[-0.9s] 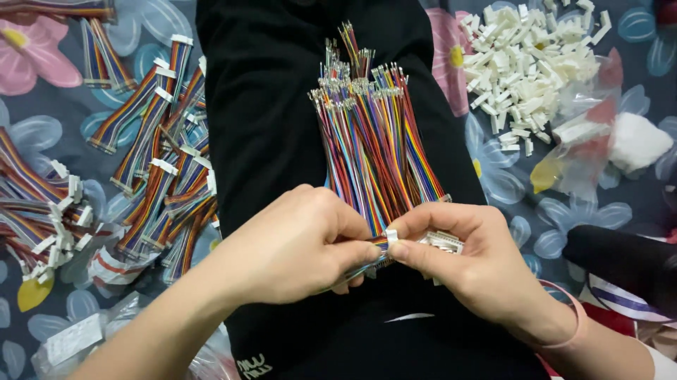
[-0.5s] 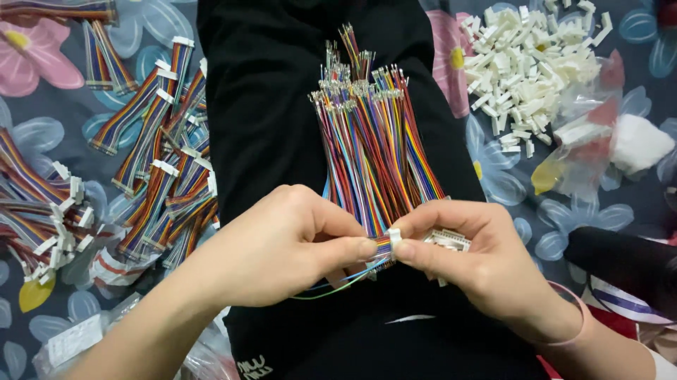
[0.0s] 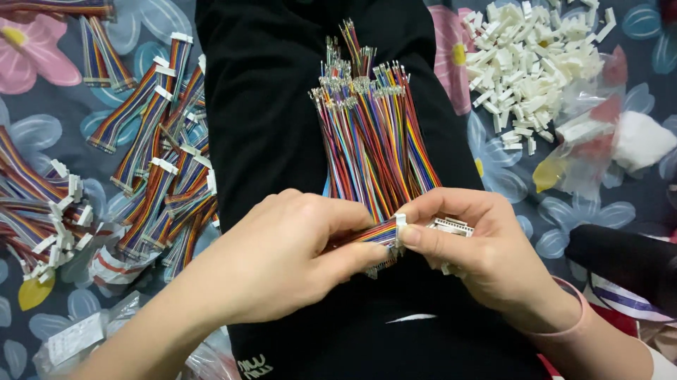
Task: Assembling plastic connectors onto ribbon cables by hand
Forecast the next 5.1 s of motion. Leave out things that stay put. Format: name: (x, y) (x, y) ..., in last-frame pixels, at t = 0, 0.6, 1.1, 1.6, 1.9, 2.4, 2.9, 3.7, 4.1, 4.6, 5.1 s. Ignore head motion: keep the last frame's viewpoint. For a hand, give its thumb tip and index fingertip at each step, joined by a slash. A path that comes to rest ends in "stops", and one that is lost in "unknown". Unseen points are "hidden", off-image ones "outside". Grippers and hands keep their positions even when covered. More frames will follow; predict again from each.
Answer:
rainbow ribbon cable: (362, 237) (359, 242) (359, 241) (359, 248) (360, 249) (355, 251) (354, 250) (352, 243) (353, 227) (301, 228) (298, 226)
white plastic connector: (401, 229) (397, 234) (396, 233) (394, 240) (396, 239) (389, 241) (388, 238) (392, 233) (402, 217) stops
bunch of white plastic connectors: (451, 230) (446, 231) (444, 231) (441, 234) (444, 233) (439, 237) (438, 237) (442, 234) (449, 225) (454, 226) (456, 222)
left hand: (391, 254)/(343, 265) (385, 251)/(364, 277) (381, 252)/(346, 275) (373, 265)/(326, 275) (378, 263)/(326, 274) (373, 262)/(330, 280) (368, 264)/(333, 282) (369, 260)/(346, 284) (372, 248)/(352, 227) (364, 253)/(356, 251) (361, 250)/(357, 247)
right hand: (402, 232)/(402, 231) (399, 238)/(398, 234) (397, 238)/(397, 236) (396, 243)/(393, 241) (397, 241)/(394, 239) (391, 245)/(388, 241) (391, 245)/(387, 238) (394, 238)/(392, 232) (407, 219)/(402, 215) stops

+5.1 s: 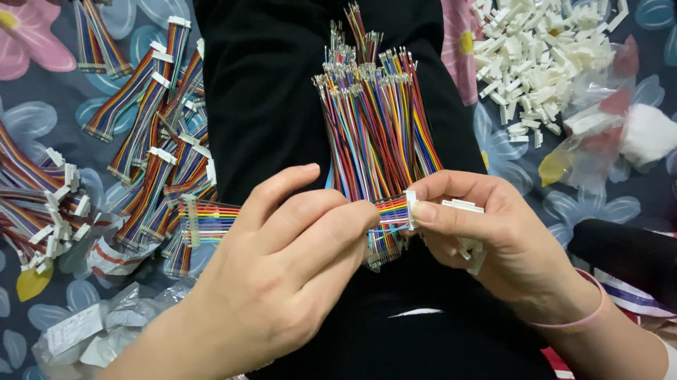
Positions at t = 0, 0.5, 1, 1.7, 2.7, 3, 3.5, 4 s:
rainbow ribbon cable: (301, 218) (307, 222) (300, 228) (306, 218) (342, 227) (343, 229) (349, 240) (370, 234)
white plastic connector: (411, 209) (414, 210) (411, 212) (407, 207) (403, 213) (398, 217) (389, 226) (393, 229)
bunch of white plastic connectors: (463, 215) (467, 214) (464, 216) (458, 218) (454, 221) (447, 226) (441, 228) (446, 224)
left hand: (368, 244)/(363, 241) (367, 241)/(359, 241) (372, 239)/(359, 235) (368, 235)/(362, 221) (379, 229)/(339, 247) (377, 229)/(340, 251) (373, 244)/(349, 267) (378, 237)/(354, 244)
right hand: (416, 210)/(411, 208) (419, 211)/(414, 208) (417, 214)/(412, 210) (413, 210)/(407, 207) (404, 219)/(401, 211) (401, 223)/(398, 210) (392, 231)/(389, 230) (398, 231)/(394, 228)

